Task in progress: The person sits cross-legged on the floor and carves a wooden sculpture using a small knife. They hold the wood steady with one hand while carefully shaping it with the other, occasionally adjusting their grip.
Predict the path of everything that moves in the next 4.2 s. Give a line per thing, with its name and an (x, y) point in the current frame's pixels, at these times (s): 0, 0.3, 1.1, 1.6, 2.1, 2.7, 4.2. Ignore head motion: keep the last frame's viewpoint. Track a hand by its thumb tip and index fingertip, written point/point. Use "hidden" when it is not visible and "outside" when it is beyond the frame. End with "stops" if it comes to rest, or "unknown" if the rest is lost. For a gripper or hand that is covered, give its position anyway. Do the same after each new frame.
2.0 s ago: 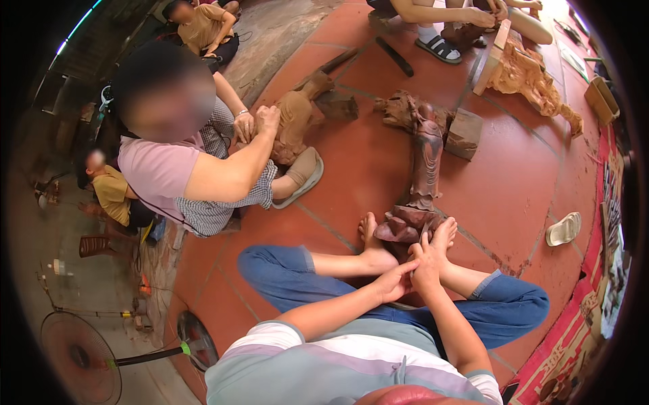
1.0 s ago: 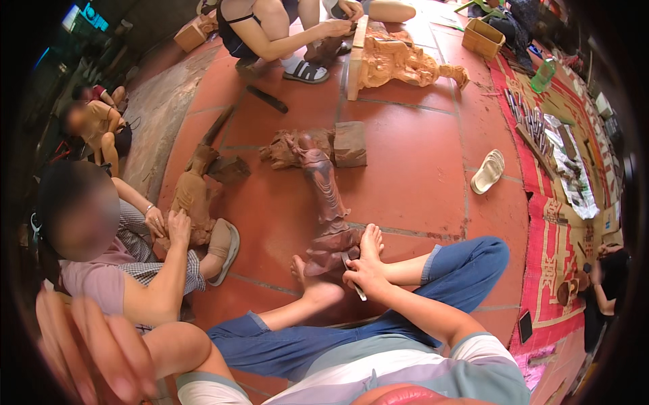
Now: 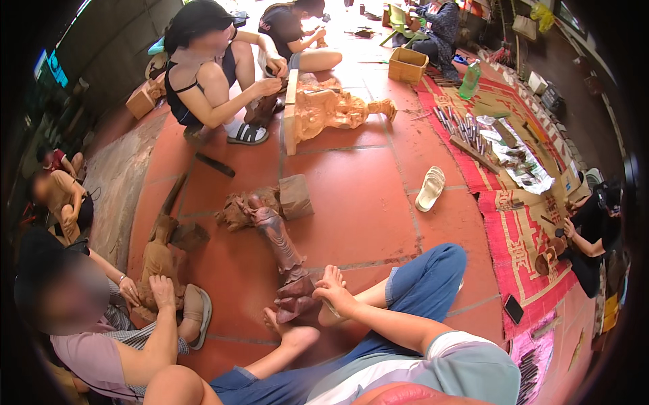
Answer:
small flat steel carving knife: (330, 305) (323, 306) (329, 321) (329, 322) (310, 277) (352, 278) (352, 274)
right hand: (321, 296)/(314, 295) (317, 297)/(315, 294) (316, 310)/(314, 302) (316, 316)/(313, 310) (327, 285)/(325, 275) (345, 274)/(338, 271) (342, 273)/(337, 268)

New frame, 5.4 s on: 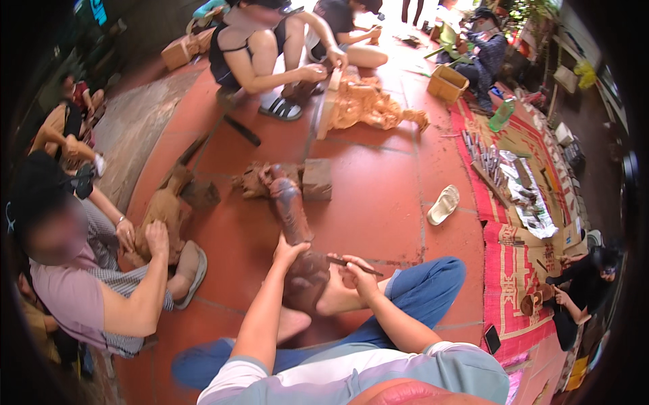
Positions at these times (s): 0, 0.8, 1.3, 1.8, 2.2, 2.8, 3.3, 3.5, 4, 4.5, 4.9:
small flat steel carving knife: (354, 265) (333, 283) (318, 295) (316, 284) (313, 294) (308, 288) (305, 287) (302, 290) (304, 298) (296, 281) (298, 284)
left hand: (306, 246)/(288, 227) (306, 312)/(303, 297) (316, 294)/(318, 284) (314, 288)/(318, 278) (309, 296)/(315, 290) (304, 286)/(308, 276) (304, 285)/(304, 277) (299, 293)/(301, 285) (301, 300)/(303, 293) (294, 283)/(296, 272) (295, 283)/(298, 275)
right hand: (348, 265)/(343, 257) (310, 305)/(304, 297) (306, 320)/(306, 314) (304, 319)/(312, 316) (301, 327)/(311, 324) (292, 317)/(301, 315) (288, 318)/(298, 317) (287, 326)/(294, 326) (292, 330)/(301, 330) (287, 314)/(296, 313) (289, 315)/(298, 314)

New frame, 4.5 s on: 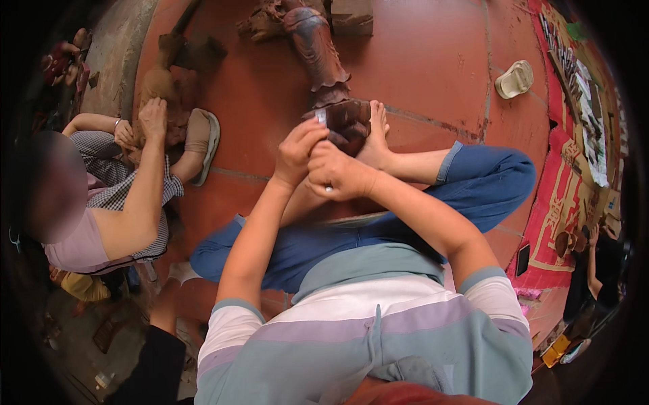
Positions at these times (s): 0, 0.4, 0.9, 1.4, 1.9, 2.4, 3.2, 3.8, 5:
small flat steel carving knife: (323, 142) (327, 146) (330, 165) (342, 154) (342, 154) (342, 156) (339, 167) (335, 161) (339, 152)
left hand: (322, 144)/(323, 129) (323, 144)/(327, 133) (327, 163)/(331, 153) (333, 145)/(336, 132) (327, 141)/(335, 123) (329, 144)/(335, 133) (325, 154)/(331, 143) (325, 144)/(331, 134) (330, 134)/(333, 126)
right hand: (311, 187)/(322, 186) (314, 188)/(325, 186) (321, 207)/(332, 206) (331, 175)/(330, 159) (329, 166)/(329, 141) (334, 170)/(333, 144) (330, 186)/(332, 154) (326, 172)/(329, 145) (329, 166)/(333, 135)

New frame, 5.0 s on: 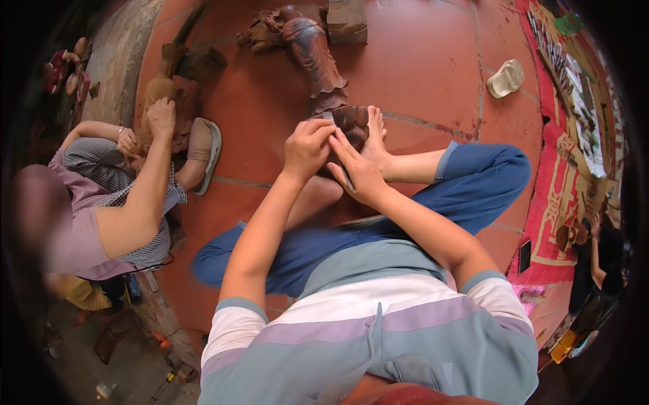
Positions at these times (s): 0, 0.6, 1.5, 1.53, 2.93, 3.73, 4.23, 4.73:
small flat steel carving knife: (339, 154) (342, 171) (332, 166) (333, 171) (321, 172) (327, 178) (328, 164) (333, 163)
left hand: (329, 137)/(332, 128) (330, 156)/(336, 148) (322, 154)/(327, 140) (323, 158)/(328, 144) (322, 152)/(321, 142) (323, 157)/(326, 144) stops
right hand: (330, 167)/(333, 137) (337, 183)/(338, 155) (322, 183)/(327, 152) (323, 187)/(327, 154) (313, 189)/(317, 155) (324, 180)/(322, 156) (325, 174)/(322, 151) (331, 179)/(329, 153)

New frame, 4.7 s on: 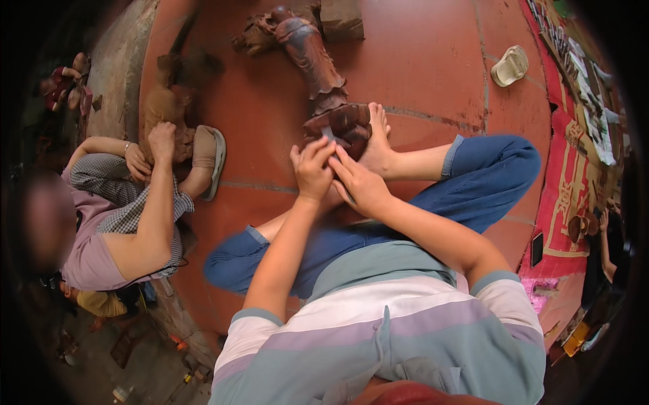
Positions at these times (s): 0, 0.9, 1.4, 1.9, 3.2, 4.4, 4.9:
right hand: (335, 180)/(331, 155) (332, 170)/(329, 143) (327, 169)/(325, 144) (329, 182)/(328, 158) stops

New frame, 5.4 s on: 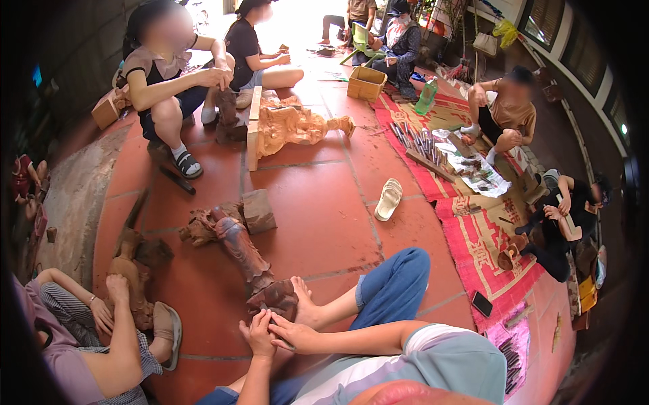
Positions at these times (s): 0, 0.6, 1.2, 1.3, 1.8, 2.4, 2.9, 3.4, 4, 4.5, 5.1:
right hand: (273, 343)/(269, 324) (274, 348)/(269, 327) (275, 348)/(268, 324) (275, 348)/(268, 325) (275, 343)/(266, 321) (281, 354)/(273, 330) (277, 345)/(272, 324) (271, 338)/(268, 319) (266, 339)/(262, 319) (266, 348)/(264, 331) (266, 346)/(267, 330)

